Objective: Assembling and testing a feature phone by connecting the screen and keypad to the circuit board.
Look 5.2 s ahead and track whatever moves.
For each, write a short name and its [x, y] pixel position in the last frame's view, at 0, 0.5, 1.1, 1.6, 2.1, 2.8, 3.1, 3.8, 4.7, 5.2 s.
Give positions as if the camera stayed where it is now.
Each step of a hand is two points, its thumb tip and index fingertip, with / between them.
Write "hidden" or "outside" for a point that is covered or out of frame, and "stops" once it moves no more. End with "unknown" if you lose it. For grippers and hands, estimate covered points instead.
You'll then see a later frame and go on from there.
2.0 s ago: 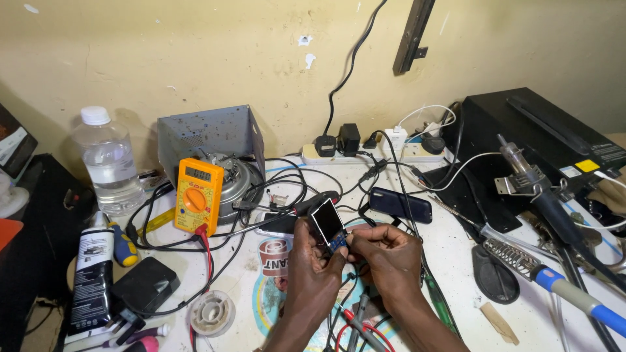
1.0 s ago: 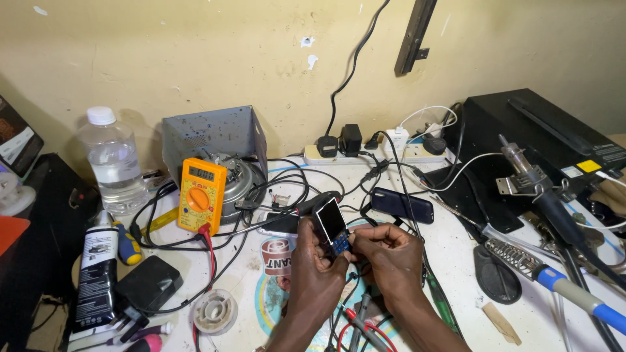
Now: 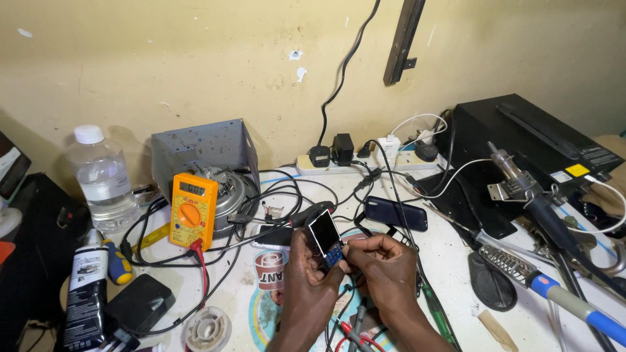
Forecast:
left hand: [346, 261]/[322, 228] [342, 261]/[314, 225] [341, 263]/[324, 229] [343, 261]/[325, 231] [342, 259]/[323, 229] [338, 259]/[292, 230] [341, 258]/[315, 229] [337, 261]/[291, 231] [341, 257]/[317, 224] [342, 259]/[320, 225]

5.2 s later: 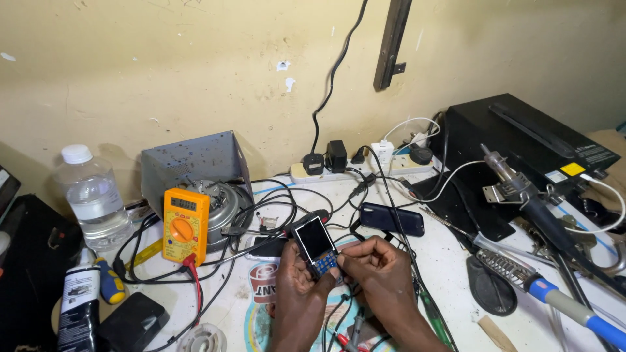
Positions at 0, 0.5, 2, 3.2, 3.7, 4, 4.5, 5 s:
opened feature phone with screen and blue circuit board: [318, 247] [331, 254] [335, 259] [361, 259] [356, 266] [355, 265] stops
left hand: [337, 270]/[315, 236] [341, 269]/[317, 235] [343, 282]/[330, 238] [339, 277]/[350, 245] [341, 261]/[340, 257] [338, 257]/[336, 260] [336, 262]/[338, 265] [333, 255]/[332, 258]
right hand: [339, 258]/[345, 256] [373, 248]/[361, 243] [347, 278]/[351, 270] [373, 242]/[374, 220] [367, 248]/[368, 227] [366, 247]/[369, 226] stops

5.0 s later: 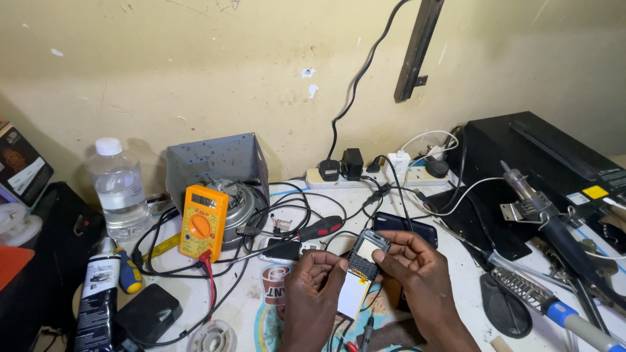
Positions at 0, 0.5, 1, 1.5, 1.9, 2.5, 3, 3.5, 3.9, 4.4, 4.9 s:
opened feature phone with screen and blue circuit board: [362, 270] [360, 274] [360, 274] [361, 274] [359, 277] [350, 268] [355, 282] [351, 282] [344, 271] stops
left hand: [345, 261]/[343, 264] [342, 259]/[340, 261] [344, 261]/[344, 259] [346, 261]/[346, 260] [346, 264]/[349, 263] [336, 257]/[338, 249] [346, 265]/[350, 257] [343, 264]/[348, 256] [330, 255]/[338, 250] [329, 254]/[332, 248] [326, 252]/[328, 243]
right hand: [378, 251]/[379, 235] [378, 253]/[376, 236] [377, 254]/[375, 236] [378, 254]/[376, 235] [372, 257]/[371, 238] [371, 259]/[372, 241] [361, 264]/[362, 236] [358, 265]/[359, 237] [362, 284]/[359, 248] [360, 315]/[359, 279] [364, 308]/[363, 295]

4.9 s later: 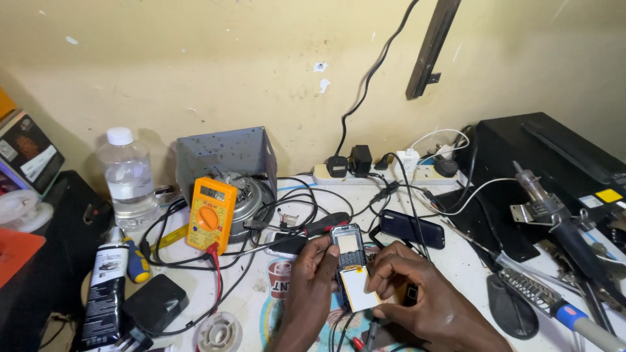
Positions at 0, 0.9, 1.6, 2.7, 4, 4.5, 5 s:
opened feature phone with screen and blue circuit board: [353, 264] [359, 269] [358, 270] [350, 263] [340, 259] stops
left hand: [334, 247]/[335, 239] [357, 261]/[349, 239] [356, 262]/[347, 242] [345, 254]/[335, 239] [337, 251]/[326, 238] stops
right hand: [371, 304]/[370, 291] [373, 256]/[372, 227] [371, 258]/[370, 231] [424, 246]/[421, 238] [377, 264]/[377, 268] [372, 264]/[364, 257] [366, 271]/[360, 259]

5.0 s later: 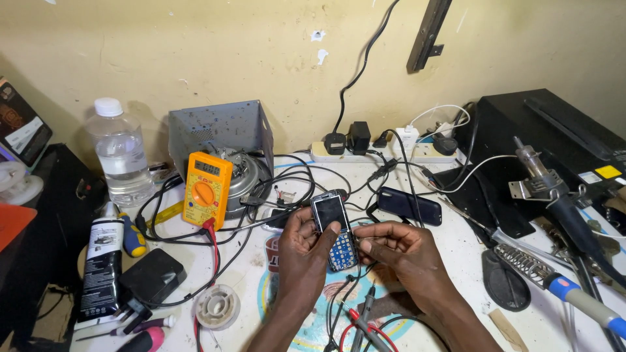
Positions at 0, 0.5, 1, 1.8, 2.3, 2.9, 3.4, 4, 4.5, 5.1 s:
opened feature phone with screen and blue circuit board: [335, 231] [323, 223] [320, 222] [294, 206] [338, 230] [326, 221] [321, 211] [335, 229] stops
left hand: [337, 225]/[325, 212] [322, 217]/[306, 201] [316, 216]/[304, 199] [287, 199]/[284, 183] [344, 226]/[332, 204] [332, 219]/[322, 197] [323, 210]/[316, 193] [337, 222]/[337, 216] [336, 224]/[338, 215] [344, 226]/[336, 219]
right hand: [362, 244]/[356, 232] [382, 236]/[376, 233] [408, 244]/[402, 241] [397, 248]/[391, 247] [438, 237]/[436, 242] [430, 244]/[422, 240] [390, 241]/[377, 216] [388, 246]/[364, 231] [380, 241]/[369, 229] [384, 251]/[369, 235]

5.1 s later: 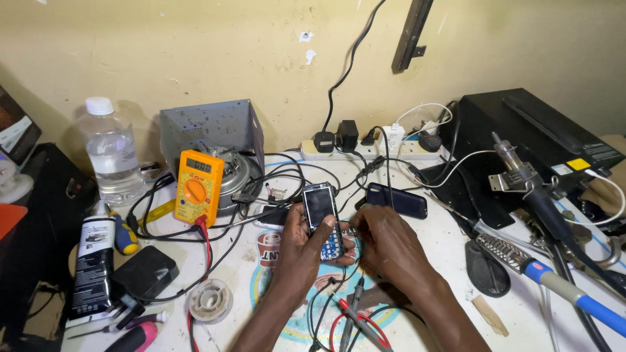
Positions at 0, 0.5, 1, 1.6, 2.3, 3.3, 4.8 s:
left hand: [332, 217]/[325, 211] [330, 218]/[322, 206] [330, 217]/[318, 204] [323, 213]/[311, 201] [330, 216]/[318, 201] [330, 217]/[329, 207] [333, 219]/[328, 204]
right hand: [373, 242]/[357, 227] [360, 234]/[360, 236] [359, 246]/[362, 248] [377, 232]/[368, 233] [348, 231]/[349, 224] [343, 235]/[345, 232] [345, 237]/[348, 238]

